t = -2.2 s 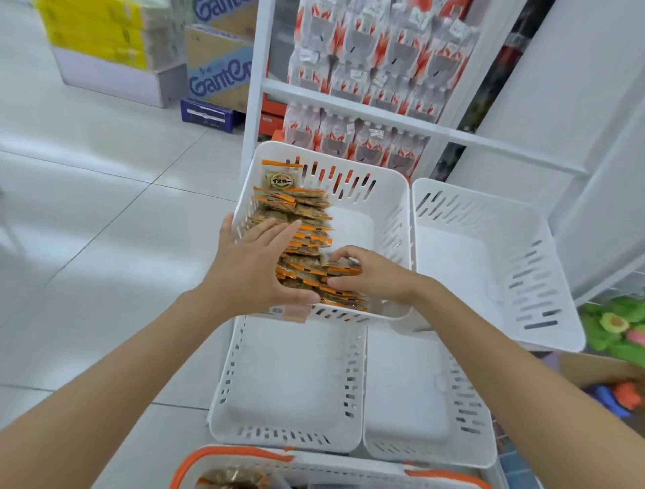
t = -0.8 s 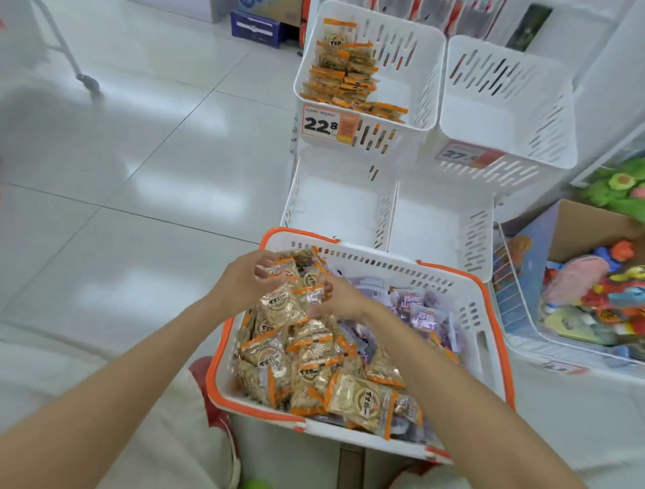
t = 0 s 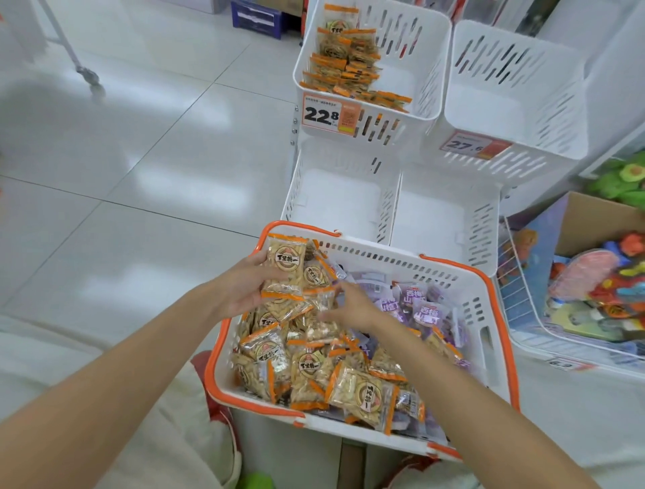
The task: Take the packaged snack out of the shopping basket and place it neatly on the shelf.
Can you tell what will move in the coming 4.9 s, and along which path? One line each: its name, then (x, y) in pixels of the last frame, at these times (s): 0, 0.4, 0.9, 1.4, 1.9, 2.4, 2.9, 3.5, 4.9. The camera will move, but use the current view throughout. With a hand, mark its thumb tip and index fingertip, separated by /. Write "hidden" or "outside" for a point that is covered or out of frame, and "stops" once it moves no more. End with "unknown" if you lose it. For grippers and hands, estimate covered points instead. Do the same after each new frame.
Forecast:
bunch of orange-edged snack packets: (286, 260) (297, 262) (294, 257) (302, 255) (314, 252) (325, 212) (335, 196) (387, 85) (389, 82)
left hand: (292, 280)/(299, 255) (320, 268)/(307, 249) (303, 265)/(298, 244) (293, 235)/(298, 230) (294, 220)/(317, 240) (289, 212)/(317, 209) (354, 223)/(353, 206) (392, 127)/(396, 63) (368, 87)/(366, 56)
right hand: (317, 315)/(332, 295) (316, 257)/(315, 260) (355, 244)/(358, 226) (346, 243)/(351, 214) (325, 251)/(313, 206) (347, 219)/(366, 199) (347, 211)/(331, 218) (395, 79)/(406, 9) (373, 86)/(389, 66)

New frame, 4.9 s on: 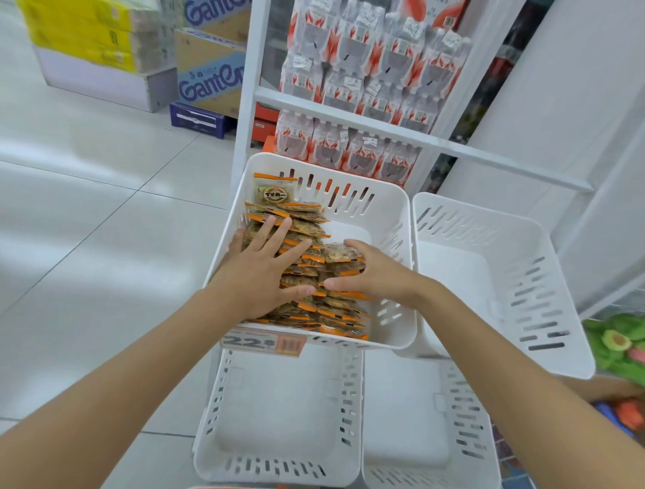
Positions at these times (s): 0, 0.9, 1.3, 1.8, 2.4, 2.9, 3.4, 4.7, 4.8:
bunch of orange-edged snack packets: hidden hidden hidden outside outside outside outside (403, 256) (389, 218)
left hand: (315, 286)/(310, 234) (312, 282)/(304, 229) (327, 426)/(315, 395) outside outside outside outside (358, 278)/(330, 209) (325, 248)/(317, 195)
right hand: (322, 280)/(340, 237) (323, 281)/(361, 235) (361, 424)/(369, 375) outside outside outside outside (403, 252)/(412, 230) (386, 221)/(396, 192)

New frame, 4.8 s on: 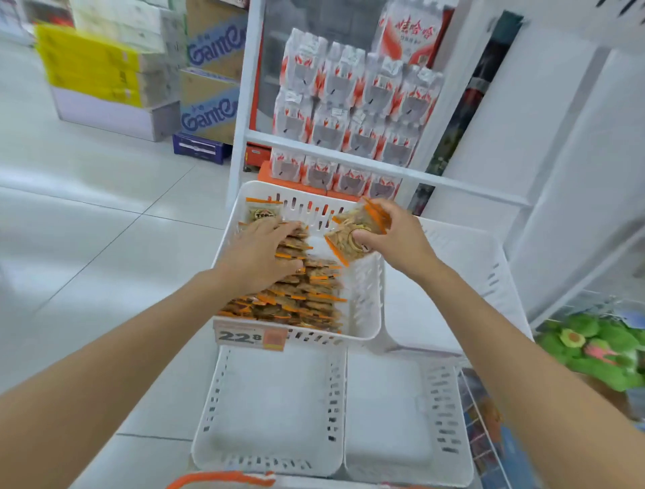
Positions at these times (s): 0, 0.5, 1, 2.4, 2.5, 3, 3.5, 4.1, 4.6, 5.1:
bunch of orange-edged snack packets: (355, 234) (320, 250) (319, 250) (326, 254) (326, 254) (326, 254) (326, 254) (326, 254) (326, 254) hidden
bunch of orange-edged snack packets: hidden hidden hidden outside outside outside outside (277, 460) (349, 209) (320, 229)
left hand: (304, 259)/(297, 216) (291, 259)/(290, 226) (290, 261)/(289, 227) outside outside outside outside (282, 487)/(292, 409) (291, 247)/(284, 204) (292, 252)/(290, 216)
right hand: (352, 236)/(360, 213) (305, 262)/(309, 241) (298, 268)/(314, 235) outside outside outside outside (282, 474)/(273, 424) (345, 228)/(345, 202) (319, 235)/(316, 218)

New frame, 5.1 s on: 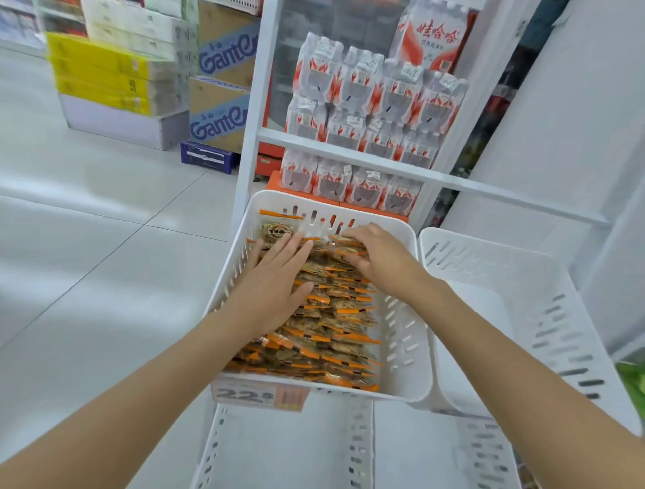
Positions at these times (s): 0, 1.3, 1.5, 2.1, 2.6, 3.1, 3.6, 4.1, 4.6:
bunch of orange-edged snack packets: (345, 248) (404, 314) (413, 329) (409, 354) (406, 364) (392, 371) stops
left hand: (312, 276)/(310, 232) (357, 250)/(350, 259) (358, 289)/(366, 266) (374, 310)/(377, 296) (394, 359)/(397, 334) (358, 360)/(362, 308) (338, 456)/(338, 431) outside outside
right hand: (344, 254)/(339, 234) (421, 301)/(425, 297) (429, 323)/(423, 292) (422, 342)/(428, 314) (411, 361)/(405, 331) (394, 373)/(376, 344) (415, 476)/(408, 452) outside outside

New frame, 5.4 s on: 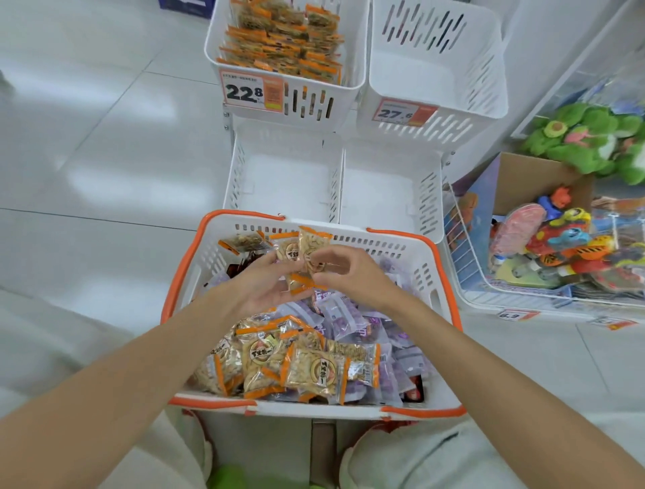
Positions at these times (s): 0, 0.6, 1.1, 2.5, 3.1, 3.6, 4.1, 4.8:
bunch of orange-edged snack packets: (300, 258) (283, 270) (273, 270) outside (343, 29) (339, 38) (339, 49) (344, 56)
orange-edged snack packet: (315, 371) (315, 371) (314, 370) outside (284, 11) (288, 12) (291, 15) (296, 11)
left hand: (306, 264)/(302, 254) (287, 249)/(289, 254) (274, 290)/(274, 266) (334, 23)/outside (283, 18)/(282, 2) (281, 12)/(281, 3) (282, 18)/(289, 14) (287, 16)/outside
right hand: (311, 278)/(306, 260) (292, 269)/(288, 249) (311, 373)/(319, 356) outside (352, 30)/outside (337, 44)/(344, 14) (341, 49)/(343, 30) (331, 39)/outside

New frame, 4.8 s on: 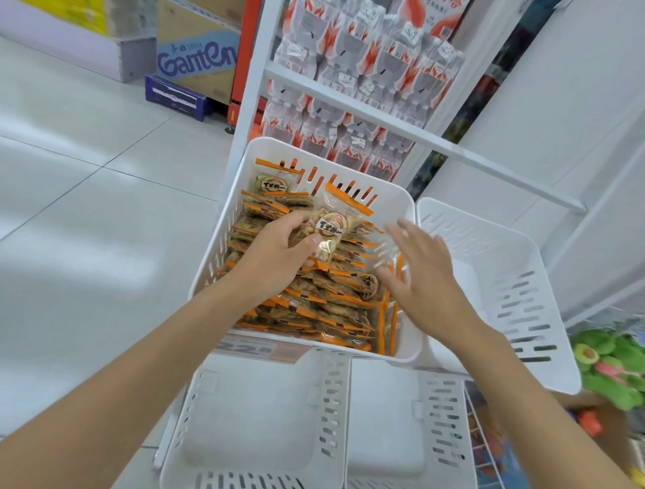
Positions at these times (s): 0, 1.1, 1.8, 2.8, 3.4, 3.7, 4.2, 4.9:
orange-edged snack packet: (331, 226) (391, 260) (393, 253) stops
bunch of orange-edged snack packets: hidden hidden outside outside outside outside (345, 200) (268, 204)
left hand: (320, 234)/(330, 215) (339, 239)/(343, 210) outside outside outside outside (278, 144)/(274, 185) (267, 244)/(256, 161)
right hand: (374, 267)/(381, 220) (396, 252)/(401, 236) outside outside outside outside (347, 186)/(348, 177) (268, 221)/(297, 178)

